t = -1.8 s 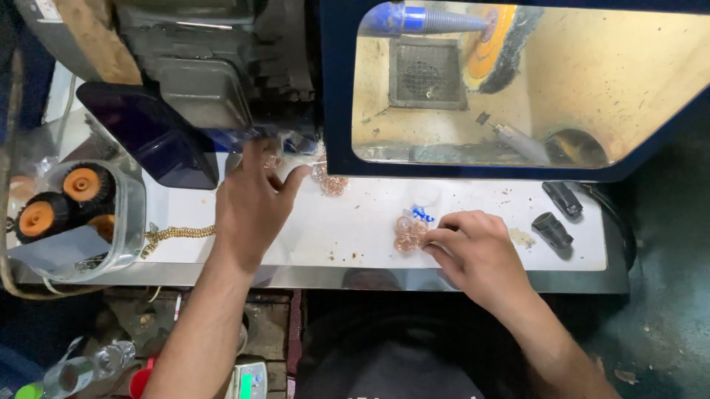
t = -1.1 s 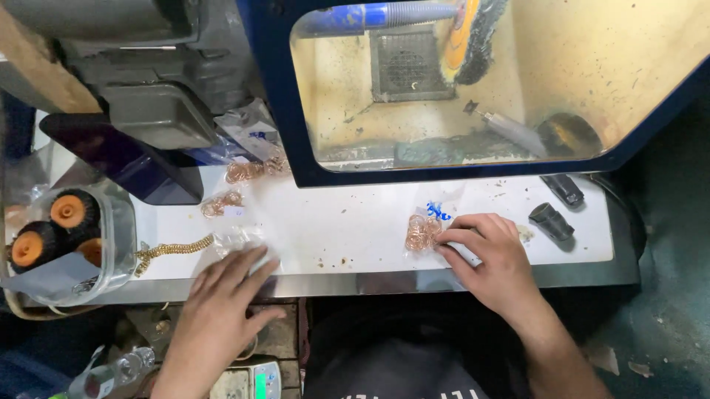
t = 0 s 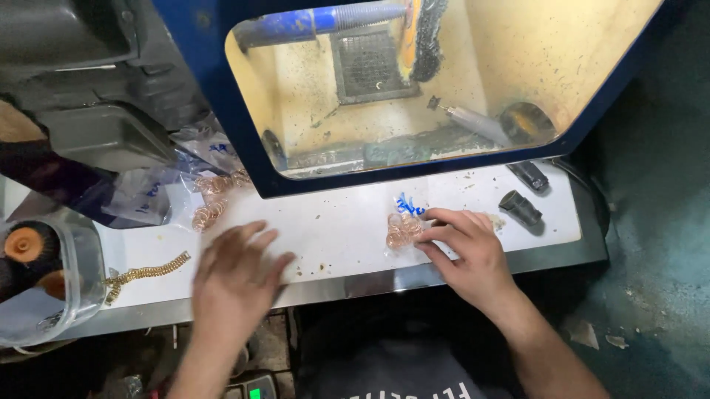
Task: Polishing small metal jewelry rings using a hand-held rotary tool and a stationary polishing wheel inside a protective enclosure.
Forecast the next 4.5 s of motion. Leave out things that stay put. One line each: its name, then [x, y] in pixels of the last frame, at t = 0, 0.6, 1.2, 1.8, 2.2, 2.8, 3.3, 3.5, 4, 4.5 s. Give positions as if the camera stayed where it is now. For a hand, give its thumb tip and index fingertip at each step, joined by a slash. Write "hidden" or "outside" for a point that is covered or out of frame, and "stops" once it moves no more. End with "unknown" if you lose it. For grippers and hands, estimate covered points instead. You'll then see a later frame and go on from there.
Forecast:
small clear plastic bag with blue writing: [406, 215] [407, 226] [396, 240] [430, 204] [439, 205] [471, 200] [399, 271] [317, 273] [346, 266] [357, 260]
bunch of copper rings: [403, 231] [398, 238] [399, 244] [457, 201] [452, 204] [424, 211] stops
left hand: [294, 259]/[280, 251] [384, 238]/[401, 183] [393, 232]/[398, 224] [414, 245]/[407, 204] [408, 242]/[403, 211] [407, 243]/[402, 209] [419, 325]/[359, 214] [347, 252]/[322, 212] [359, 256]/[334, 200] [375, 261]/[357, 195]
right hand: [420, 243]/[419, 241] [443, 198]/[447, 191] [405, 283]/[427, 188] [460, 221]/[472, 184] [473, 205]/[480, 178] [507, 209]/[495, 198] [455, 266]/[466, 269] [417, 234]/[418, 215] [422, 198]/[428, 200] [379, 234]/[374, 242]

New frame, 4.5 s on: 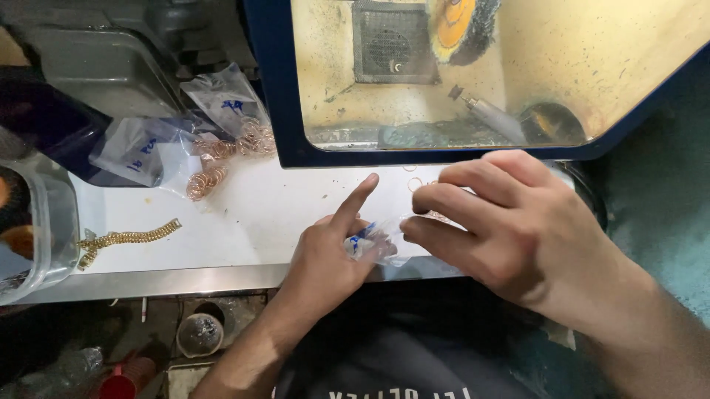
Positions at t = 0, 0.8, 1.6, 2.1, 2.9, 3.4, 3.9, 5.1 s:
small clear plastic bag with blue writing: [368, 244] [289, 202] hidden hidden hidden hidden hidden hidden
black rubber finger guard: [534, 213] [534, 213] [535, 226] [466, 296] [413, 288] [447, 322] [413, 291] [380, 276]
black rubber finger guard: [541, 177] [541, 177] [541, 177] [541, 177] [528, 209] [451, 288] [396, 261] [358, 260]
yellow buffing wheel with dark rim: [551, 125] [551, 125] [551, 125] [551, 125] [551, 125] [551, 125] [551, 125] [378, 223]
left hand: [387, 247]/[376, 177] [286, 217]/[279, 208] [301, 221]/[295, 213] [429, 314]/[435, 265] [422, 281]/[418, 267] [433, 310]/[458, 286] [420, 285]/[410, 239] [377, 279]/[373, 239]
right hand: [417, 218]/[410, 225] [332, 249]/[316, 218] [512, 246]/[535, 226] [464, 300]/[468, 287] [557, 217]/[551, 201] [483, 266]/[464, 268] [542, 169]/[583, 150] [452, 188]/[450, 180]

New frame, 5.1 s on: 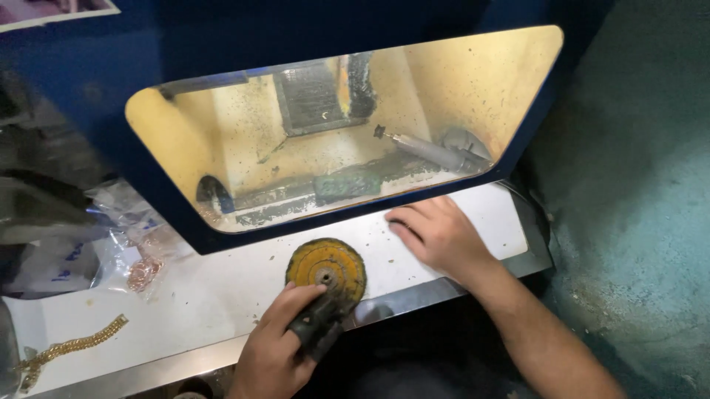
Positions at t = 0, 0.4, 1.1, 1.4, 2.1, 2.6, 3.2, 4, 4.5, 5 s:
black rubber finger guard: [325, 339] [334, 345] [328, 326] [329, 325] [347, 327] [352, 310] [360, 318] [342, 321] [338, 324] [349, 321]
black rubber finger guard: [312, 319] [323, 316] [317, 304] [317, 296] [320, 287] [334, 288] [342, 295] [328, 290] [325, 299] [333, 290]
yellow buffing wheel with dark rim: [326, 276] [335, 270] [337, 265] stops
small copper ring: hidden hidden hidden [457, 207] [364, 272] [363, 284] [373, 293] [353, 290] [356, 295] [353, 299]
left hand: [332, 336]/[322, 296] [346, 336]/[335, 286] [334, 320]/[328, 283] [340, 318]/[324, 272] [361, 320]/[334, 266] [361, 299]/[348, 275] [352, 303]/[350, 297] [350, 307]/[342, 286] [345, 311]/[339, 292] [359, 310]/[346, 277]
right hand: [392, 227]/[388, 219] [373, 193]/[347, 178] [464, 191]/[462, 185] [456, 212]/[458, 198] [359, 277]/[362, 264] [367, 280]/[371, 262] [374, 293]/[377, 291] [359, 287]/[362, 283] [364, 286]/[365, 283] [355, 289]/[365, 288]

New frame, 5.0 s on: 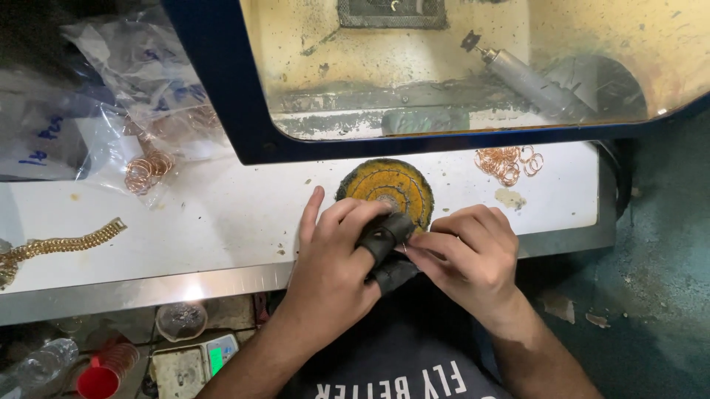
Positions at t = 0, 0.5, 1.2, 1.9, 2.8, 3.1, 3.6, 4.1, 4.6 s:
small copper ring: hidden hidden hidden [509, 187] [421, 231] [413, 240] [416, 245] [407, 243] [405, 246]
left hand: [407, 264]/[399, 223] [408, 259]/[407, 223] [402, 260]/[396, 234] [411, 260]/[402, 231] [394, 260]/[397, 230] [403, 262]/[396, 230] [392, 258]/[393, 233] stops
right hand: [404, 238]/[418, 240] [404, 235]/[429, 235] [560, 159]/[562, 149] [518, 192]/[516, 187] [427, 249]/[434, 214] [423, 255]/[430, 216] [424, 260]/[431, 212] [415, 254]/[427, 189] [412, 248]/[424, 191]

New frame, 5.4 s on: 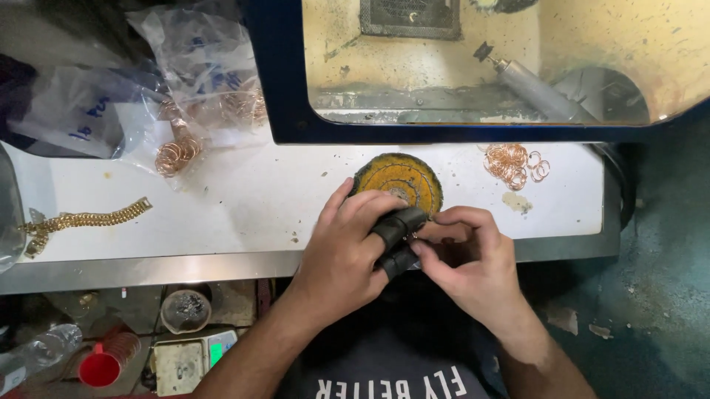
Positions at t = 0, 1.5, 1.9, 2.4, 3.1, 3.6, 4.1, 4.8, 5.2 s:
black rubber finger guard: [398, 260] [404, 261] [404, 259] [403, 260] [406, 261] [409, 253] [410, 251] stops
gray rotary tool handpiece: [544, 95] [544, 95] [544, 95] [544, 95] [544, 95] [564, 94] [523, 196] [482, 186] [493, 189]
small copper ring: [408, 238] [411, 240] [412, 241] [412, 237] [411, 242] [414, 234] [416, 232] stops
left hand: [405, 251]/[409, 214] [404, 248]/[401, 226] [403, 248]/[398, 230] [403, 245]/[400, 227] [420, 256]/[403, 229] [414, 248]/[402, 225] [425, 247]/[408, 217] [416, 239]/[413, 219] [410, 237]/[415, 216]
right hand: [415, 251]/[440, 219] [427, 248]/[444, 217] [444, 253]/[443, 241] [440, 237]/[414, 239] [551, 158]/[573, 151] [565, 118]/[584, 86] [512, 219]/[537, 181] [469, 200]/[489, 163] [460, 212]/[500, 168]

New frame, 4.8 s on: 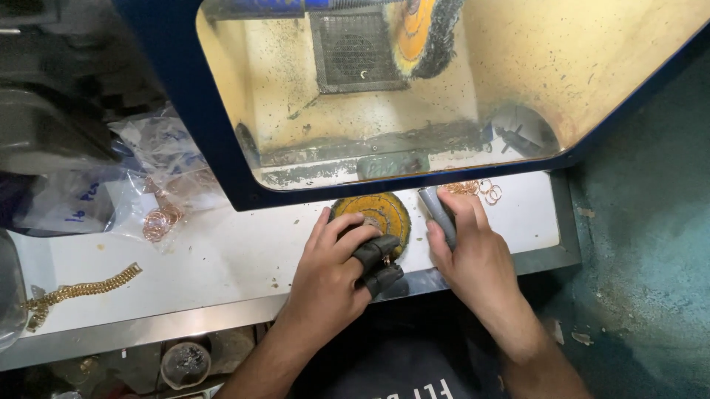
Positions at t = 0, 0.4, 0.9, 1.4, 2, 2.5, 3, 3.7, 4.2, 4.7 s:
gray rotary tool handpiece: [439, 215] [450, 217] [458, 243] [441, 255] [428, 254] stops
left hand: [385, 271]/[380, 252] [380, 270]/[382, 249] [389, 268]/[381, 251] [376, 270]/[386, 249] [375, 271]/[384, 253] [374, 269]/[389, 246] [371, 270]/[387, 247] [368, 272]/[389, 247] [371, 271]/[388, 247] [365, 275]/[386, 248]
right hand: [432, 229]/[443, 194] [426, 240]/[454, 197] [438, 250]/[459, 226] [418, 261]/[433, 240] [405, 265]/[416, 241] stops

